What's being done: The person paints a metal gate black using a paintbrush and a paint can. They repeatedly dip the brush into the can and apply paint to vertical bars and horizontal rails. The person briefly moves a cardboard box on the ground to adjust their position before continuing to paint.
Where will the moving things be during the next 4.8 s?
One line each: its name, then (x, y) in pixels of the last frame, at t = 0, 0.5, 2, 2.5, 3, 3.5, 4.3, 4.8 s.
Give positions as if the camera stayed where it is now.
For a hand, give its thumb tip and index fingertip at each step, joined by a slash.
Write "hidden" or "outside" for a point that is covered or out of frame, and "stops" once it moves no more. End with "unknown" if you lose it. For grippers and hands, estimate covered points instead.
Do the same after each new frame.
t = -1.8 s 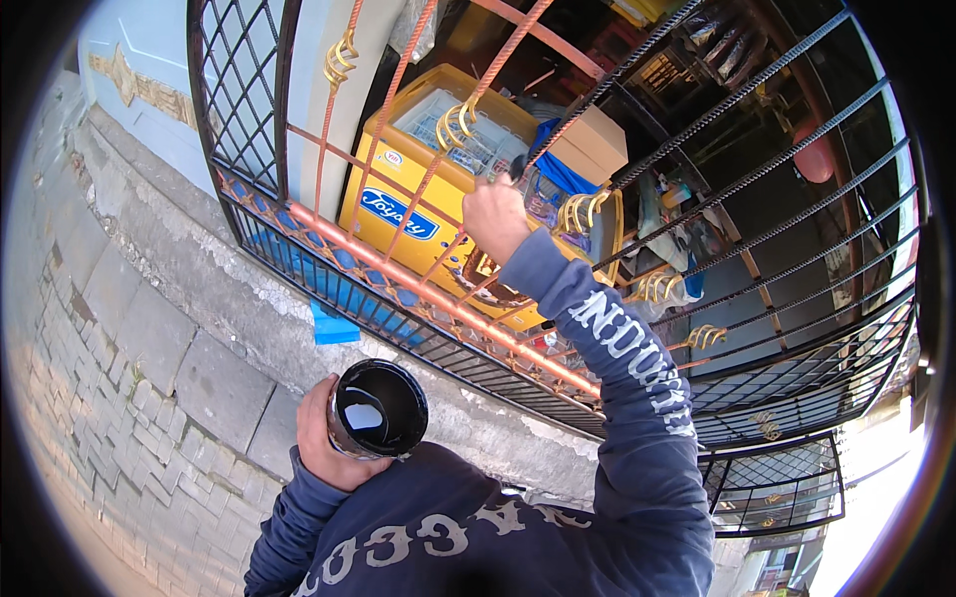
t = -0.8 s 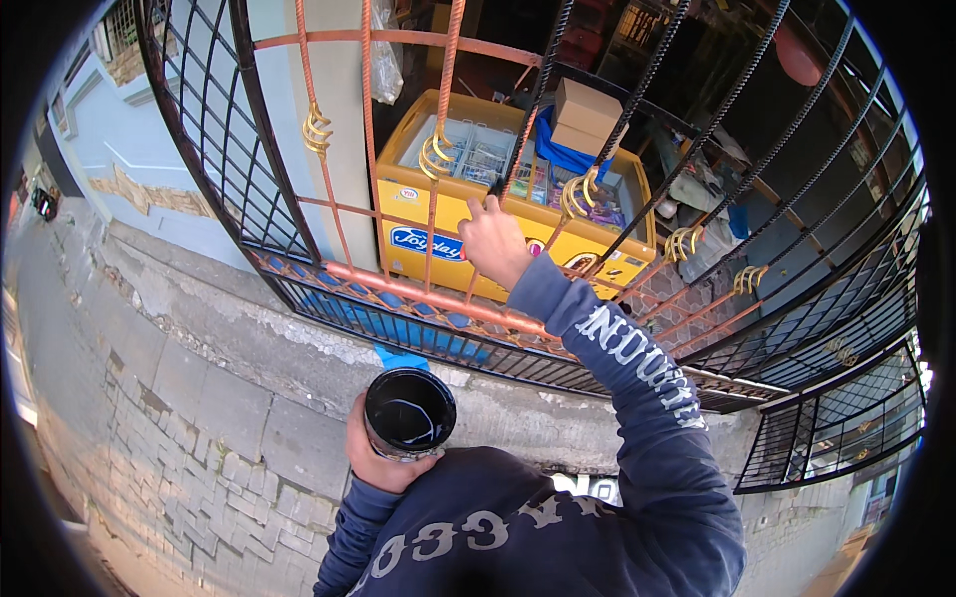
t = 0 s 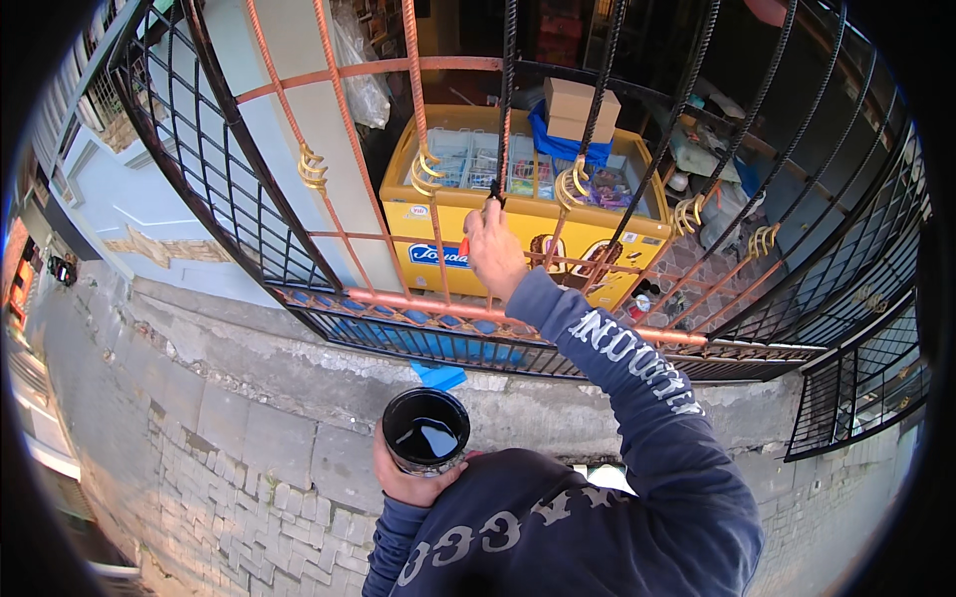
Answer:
can of black paint: (426, 433) (427, 430) (432, 431) (415, 411) (434, 399) (493, 444) (512, 465) (518, 450)
paintbrush with red-tipped wooden handle: (487, 209) (494, 210) (497, 206) (517, 256) (518, 330) (563, 419) (547, 447) (584, 418)
left hand: (462, 466)/(390, 413) (462, 464)/(389, 410) (465, 462)/(398, 410) (448, 442)/(374, 394) (469, 431)/(381, 388) (515, 454)/(425, 443) (523, 459)/(448, 468) (527, 458)/(460, 451)
right hand: (476, 242)/(472, 225) (484, 238)/(483, 226) (491, 230)/(492, 219) (515, 262)/(521, 257) (553, 321)/(549, 303) (567, 432)/(558, 411) (542, 468)/(540, 442) (573, 438)/(580, 414)

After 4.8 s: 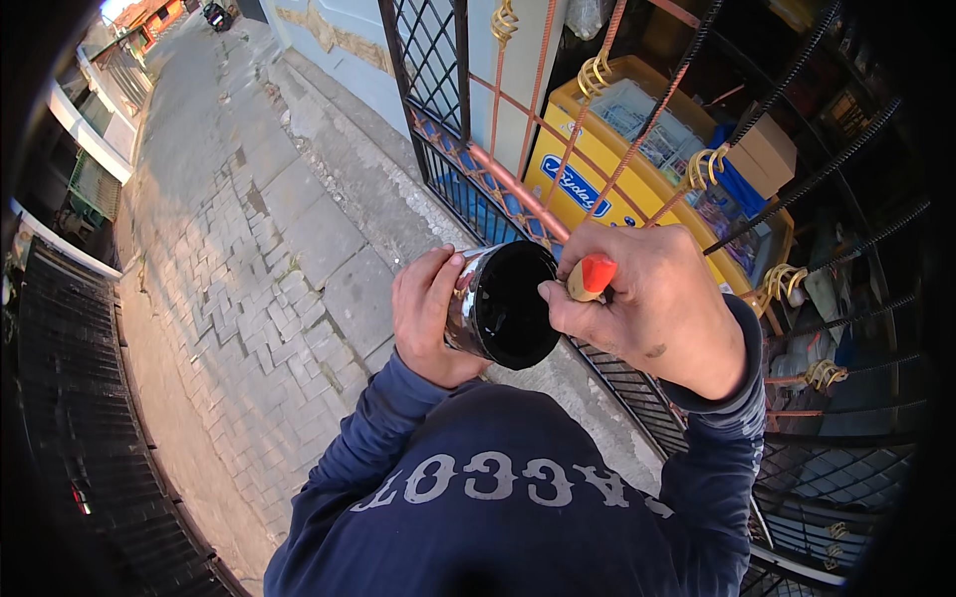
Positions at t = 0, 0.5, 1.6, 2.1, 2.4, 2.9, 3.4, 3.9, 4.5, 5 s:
can of black paint: (503, 304) (494, 295) (502, 274) (489, 250) (482, 236) (466, 218) (458, 224) (406, 221) (418, 243) (418, 245)
paintbrush with red-tipped wooden handle: (580, 284) (588, 257) (591, 289) (587, 275) (569, 258) (541, 257) (535, 237) (684, 150) (670, 105) (674, 101)
left hand: (503, 328)/(458, 253) (500, 329)/(450, 251) (492, 309)/(471, 230) (480, 282)/(462, 202) (472, 267)/(453, 190) (461, 253)/(442, 177) (451, 263)/(428, 179) (419, 271)/(389, 193) (427, 294)/(407, 214) (427, 297)/(408, 218)
right hand: (557, 297)/(579, 275) (570, 266)/(586, 245) (595, 305)/(599, 289) (613, 259)/(611, 266) (589, 251)/(597, 255) (550, 273)/(556, 258) (540, 250)/(546, 242) (673, 157)/(679, 157) (660, 108)/(670, 98) (671, 115)/(680, 106)

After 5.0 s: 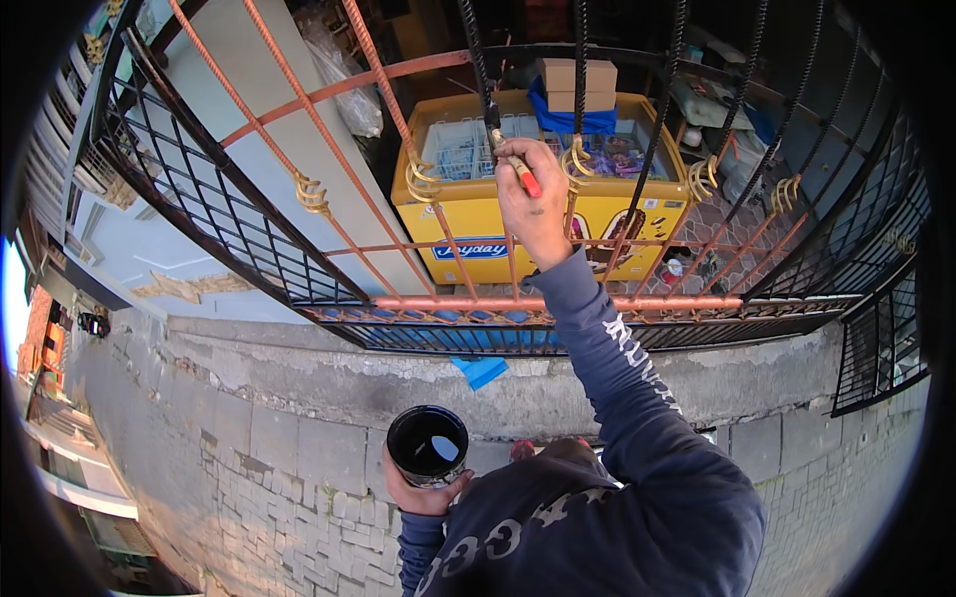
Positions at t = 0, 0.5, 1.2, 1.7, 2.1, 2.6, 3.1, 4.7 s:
paintbrush with red-tipped wooden handle: (506, 151) (519, 145) (487, 171) (488, 187) (525, 161) (521, 165) (514, 176) (509, 201)
right hand: (515, 165)/(515, 150) (532, 148)/(525, 140) (472, 195)/(476, 174) (483, 201)/(484, 192) (523, 177)/(522, 170) (524, 174)/(524, 168) (521, 185)/(520, 176) (506, 212)/(506, 204)

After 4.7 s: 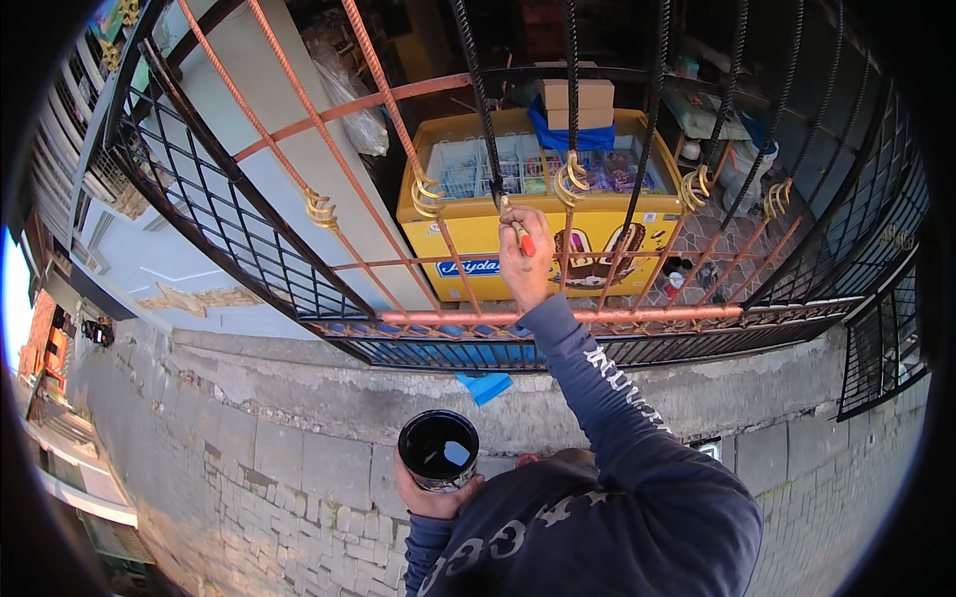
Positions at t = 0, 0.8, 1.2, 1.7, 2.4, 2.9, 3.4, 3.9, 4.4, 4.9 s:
paintbrush with red-tipped wooden handle: (509, 215) (540, 220) (522, 224) (536, 212) (512, 233) (512, 231) (516, 242) (531, 235) (532, 232) (518, 238)
right hand: (506, 226)/(507, 218) (545, 220)/(541, 215) (529, 223)/(526, 218) (549, 229)/(545, 221) (517, 244)/(518, 234) (512, 245)/(512, 238) (517, 254)/(516, 247) (527, 251)/(525, 244) stops

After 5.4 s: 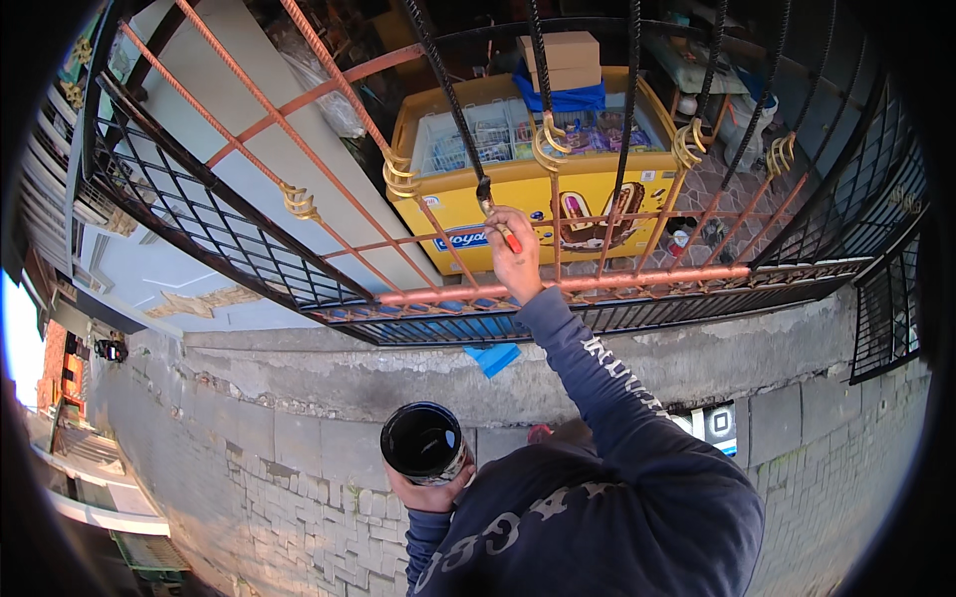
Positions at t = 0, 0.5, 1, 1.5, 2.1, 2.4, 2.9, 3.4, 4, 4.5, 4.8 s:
can of black paint: (423, 443) (425, 441) (431, 436) (431, 436) (440, 430) (435, 430) (438, 427) (450, 424) (502, 382) (496, 380) (492, 393)
paintbrush with red-tipped wooden handle: (494, 218) (497, 225) (503, 228) (494, 124) (496, 117) (462, 120) (451, 106) (494, 252) (618, 314) (507, 372) (517, 369)
left hand: (475, 466)/(410, 435) (477, 464)/(413, 431) (480, 461)/(411, 423) (477, 458)/(414, 426) (484, 456)/(419, 417) (483, 454)/(415, 420) (484, 455)/(419, 417) (494, 456)/(420, 412) (519, 407)/(456, 359) (511, 392)/(445, 354) (507, 406)/(437, 371)
right hand: (502, 227)/(502, 219) (502, 233)/(502, 224) (501, 233)/(500, 225) (490, 138)/(485, 125) (489, 141)/(488, 129) (465, 143)/(464, 131) (445, 126)/(444, 116) (505, 268)/(505, 262) (637, 330)/(639, 322) (503, 386)/(497, 367) (510, 389)/(506, 366)

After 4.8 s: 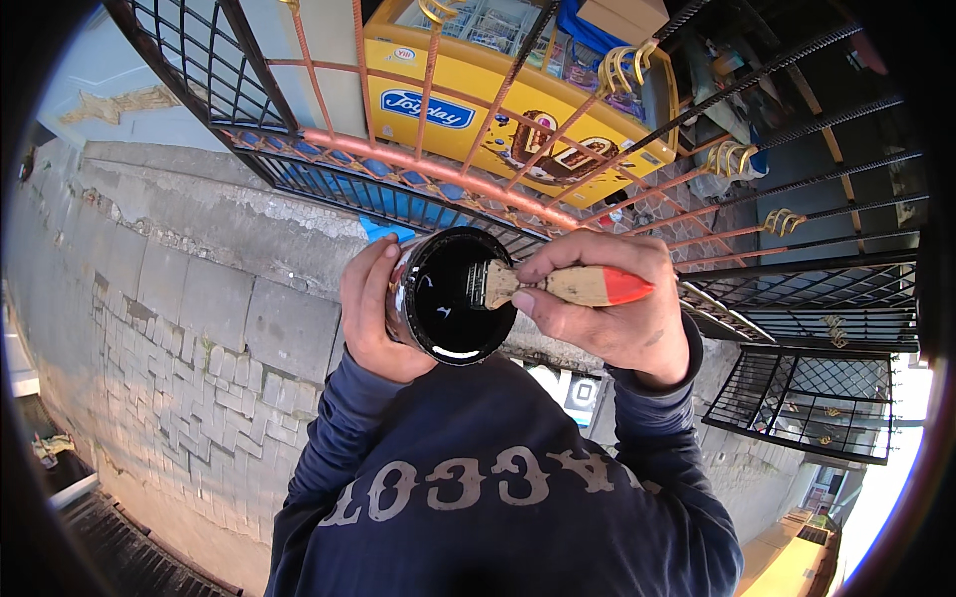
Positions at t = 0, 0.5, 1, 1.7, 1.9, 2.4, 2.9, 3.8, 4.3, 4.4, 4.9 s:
can of black paint: (453, 296) (430, 317) (425, 309) (414, 304) (416, 302) (411, 288) (400, 287) (392, 274) (389, 275) (384, 275) (392, 276)
paintbrush with red-tipped wooden handle: (541, 285) (497, 306) (497, 293) (479, 282) (487, 279) (487, 265) (472, 258) (471, 226) (478, 259) (480, 247) (500, 287)
left hand: (458, 315)/(393, 242) (439, 327)/(356, 265) (438, 325)/(363, 264) (435, 325)/(360, 265) (429, 328)/(359, 265) (416, 326)/(349, 259) (405, 326)/(341, 258) (404, 313)/(329, 251) stops
right hand: (519, 308)/(527, 276) (487, 327)/(490, 299) (488, 314)/(485, 288) (477, 301)/(474, 278) (472, 305)/(474, 281) (479, 287)/(482, 262) (455, 277)/(467, 255) (449, 233)/(478, 214) (468, 280)/(468, 251) (477, 271)/(476, 246) (541, 318)/(522, 311)

